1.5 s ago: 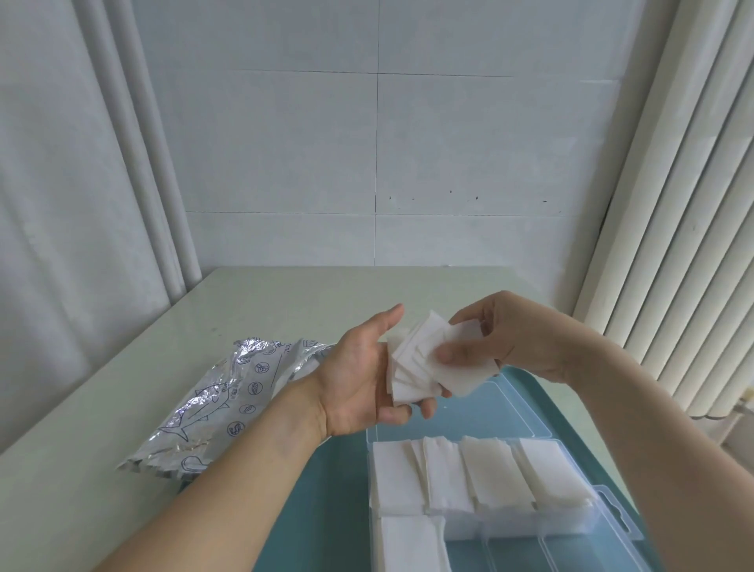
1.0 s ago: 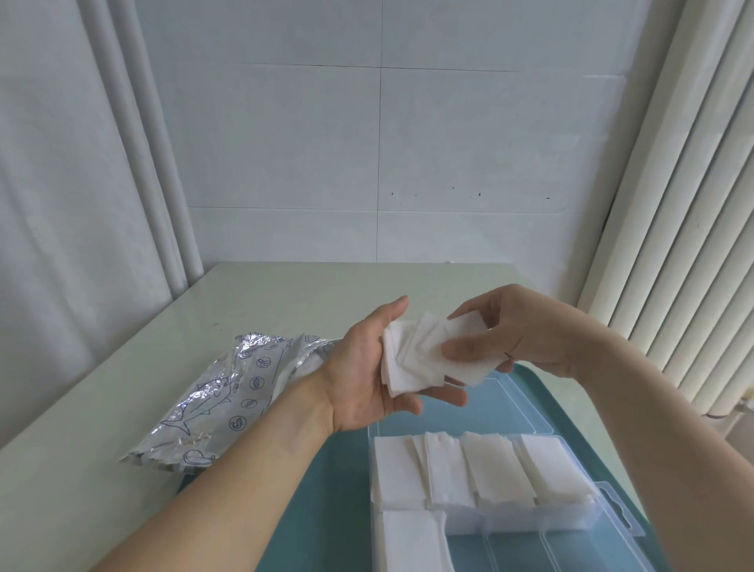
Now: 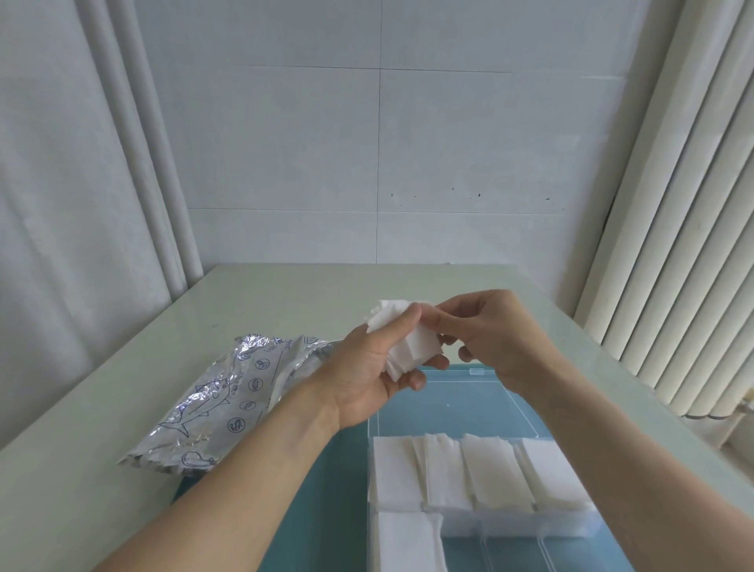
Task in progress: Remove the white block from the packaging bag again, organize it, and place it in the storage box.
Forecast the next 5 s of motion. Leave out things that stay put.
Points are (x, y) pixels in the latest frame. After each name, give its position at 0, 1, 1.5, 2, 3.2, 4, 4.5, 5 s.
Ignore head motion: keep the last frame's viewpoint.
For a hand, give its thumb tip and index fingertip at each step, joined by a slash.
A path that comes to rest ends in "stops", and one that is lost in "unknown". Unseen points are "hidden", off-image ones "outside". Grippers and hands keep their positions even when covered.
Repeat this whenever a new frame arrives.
stack of white cotton pads: (405, 339) (413, 353) (409, 344) (408, 352) (411, 346) (403, 357) (437, 391) (508, 513)
left hand: (423, 301)/(449, 321) (400, 301)/(453, 343) (383, 289)/(443, 340) (429, 336)/(439, 331) (420, 307)/(454, 333) (444, 362)/(452, 341) (459, 435)/(494, 412) (430, 478)/(440, 437)
right hand: (413, 306)/(422, 327) (426, 328)/(426, 320) (424, 315)/(428, 300) (405, 393)/(392, 292) (393, 393)/(400, 340) (401, 411)/(385, 312) (443, 383)/(443, 360) (513, 526)/(499, 472)

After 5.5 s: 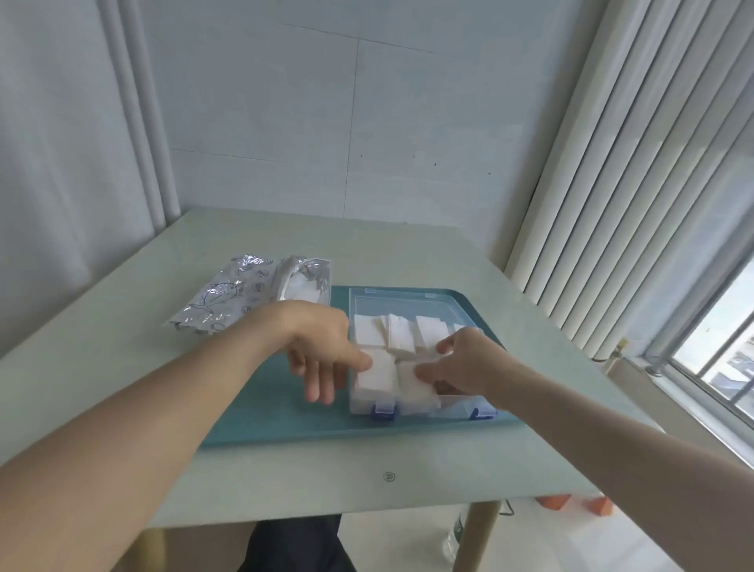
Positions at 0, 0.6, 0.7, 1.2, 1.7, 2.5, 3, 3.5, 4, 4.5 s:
stack of white cotton pads: hidden hidden hidden hidden hidden (288, 297) (301, 275) (349, 262) (377, 248) (387, 261)
silver foil packaging bag: (253, 292) (253, 292) (253, 292) (259, 306) (262, 305) (252, 302) (259, 303) (232, 300) stops
left hand: (369, 362)/(339, 384) (375, 370)/(355, 401) (373, 370)/(352, 401) (301, 282)/(269, 272) (255, 281)/(257, 291) (238, 279)/(236, 293) (259, 267)/(248, 269) (349, 285)/(337, 237) (366, 248)/(358, 256) (374, 264)/(384, 262)
right hand: (417, 368)/(432, 360) (429, 383)/(441, 378) (429, 386)/(444, 380) (388, 282)/(390, 275) (294, 311)/(310, 301) (286, 289)/(282, 286) (308, 265)/(316, 265) (360, 259)/(360, 263) (407, 250)/(404, 251) (401, 262)/(404, 248)

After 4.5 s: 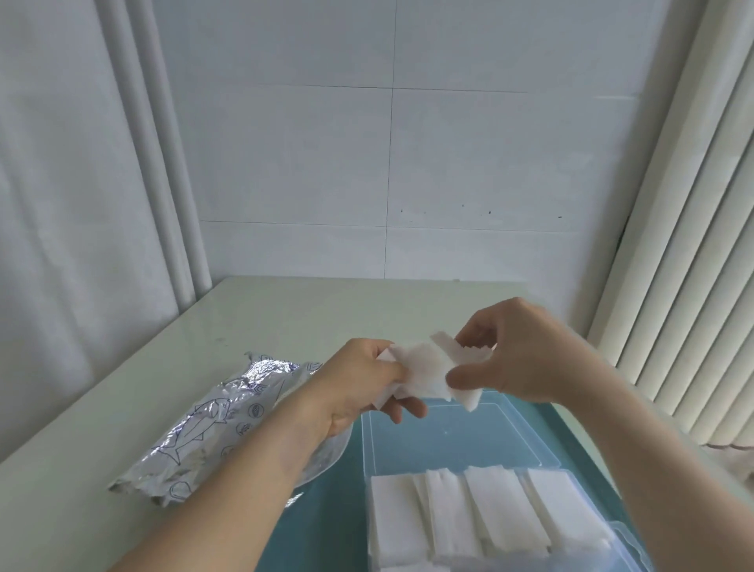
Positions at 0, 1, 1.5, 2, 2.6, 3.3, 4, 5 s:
stack of white cotton pads: (429, 372) (427, 362) (413, 332) (421, 341) (426, 345) (423, 350) (421, 380) (415, 372)
left hand: (410, 374)/(425, 369) (424, 380)/(420, 372) (431, 362)/(428, 343) (412, 353)/(437, 348) (399, 355)/(419, 362) (408, 339)/(427, 365) (440, 345)/(461, 368) (451, 365)/(454, 373)
right hand: (449, 378)/(453, 353) (445, 375)/(459, 355) (436, 324)/(450, 333) (445, 335)/(461, 332) (472, 337)/(460, 324) (452, 355)/(458, 350) (420, 364)/(422, 331) (406, 419)/(399, 324)

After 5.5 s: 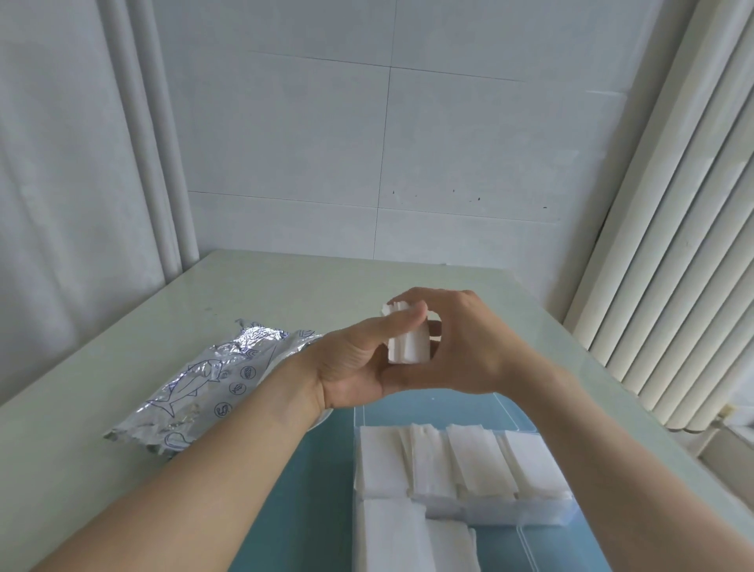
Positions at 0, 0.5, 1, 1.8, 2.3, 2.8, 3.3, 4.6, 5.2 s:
stack of white cotton pads: (408, 335) (402, 338) (406, 332) (397, 342) (409, 353) (396, 342) (407, 334) (456, 550) (458, 552)
left hand: (438, 317)/(455, 326) (444, 323)/(448, 331) (434, 303)/(450, 327) (432, 370)/(417, 356) (435, 394)/(429, 378) (412, 284)/(458, 301) (447, 339)/(461, 338) (393, 520)/(368, 440) (403, 536)/(372, 462)
right hand: (386, 372)/(385, 314) (380, 383)/(391, 326) (388, 365)/(409, 332) (410, 357)/(390, 296) (427, 283)/(424, 290) (405, 301)/(404, 309) (393, 373)/(377, 300) (441, 494)/(472, 493) (460, 532)/(485, 515)

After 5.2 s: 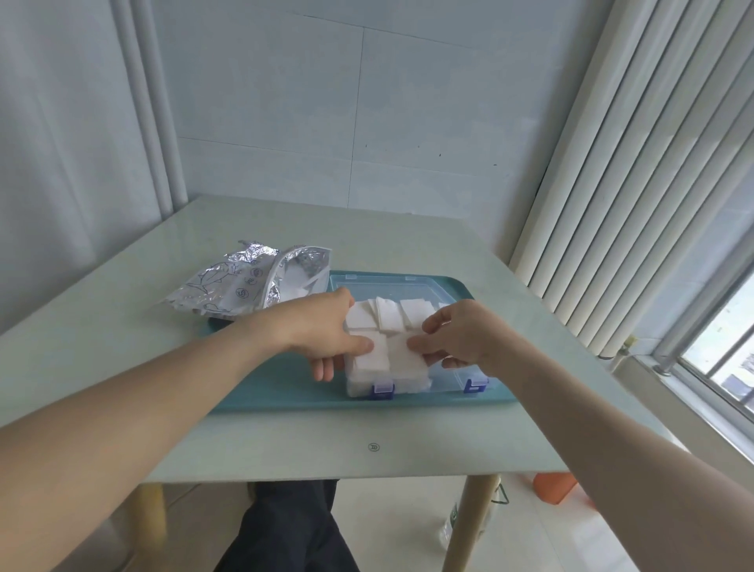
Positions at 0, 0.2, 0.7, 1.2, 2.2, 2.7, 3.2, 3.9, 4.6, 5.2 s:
stack of white cotton pads: hidden hidden hidden hidden (295, 254) (341, 217) (363, 218) (372, 247) (374, 262) (375, 248)
left hand: (373, 344)/(353, 315) (376, 341)/(357, 313) (310, 234)/(296, 231) (242, 271)/(239, 281) (242, 252)/(237, 267) (321, 209)/(338, 234) (367, 186)/(373, 183) (391, 229)/(402, 217) (398, 238)/(402, 260) (390, 233)/(397, 227)
right hand: (408, 347)/(423, 337) (406, 354)/(428, 336) (416, 267)/(428, 275) (309, 276)/(308, 274) (308, 249)/(312, 258) (343, 222)/(342, 239) (374, 225)/(363, 237) (368, 257)/(357, 215) (390, 256)/(394, 251) (365, 274)/(371, 238)

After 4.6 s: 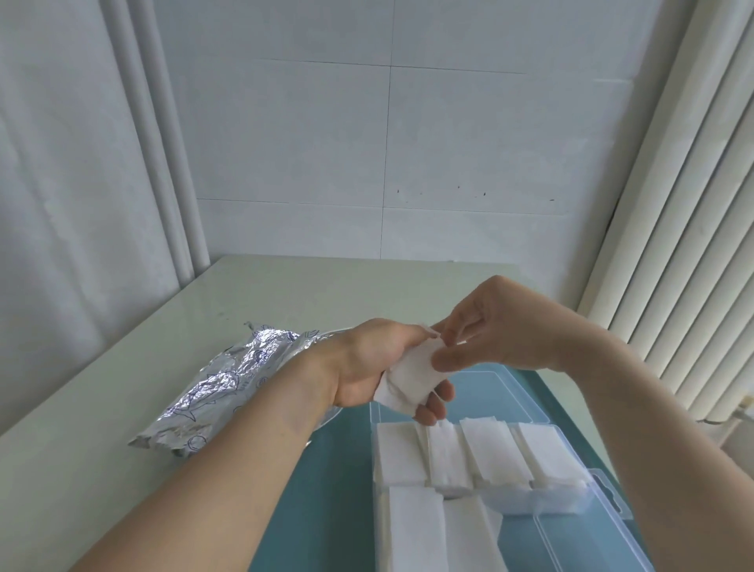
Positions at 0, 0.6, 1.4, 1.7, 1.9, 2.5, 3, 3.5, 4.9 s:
stack of white cotton pads: (412, 374) (413, 351) (409, 368) (430, 417) (491, 379) (479, 519) (479, 525) (473, 539) (462, 517)
left hand: (445, 335)/(453, 368) (433, 330)/(442, 320) (455, 350)/(457, 327) (493, 373)/(511, 382) (505, 387)/(482, 395) (436, 551)/(423, 511) (435, 561)/(422, 509) (424, 557)/(408, 509) (429, 462)/(428, 438)
right hand: (435, 366)/(442, 360) (400, 393)/(407, 335) (408, 405)/(389, 333) (434, 402)/(437, 386) (482, 391)/(492, 370) (484, 468)/(482, 488) (492, 496)/(500, 519) (478, 507)/(510, 551) (462, 467)/(457, 451)

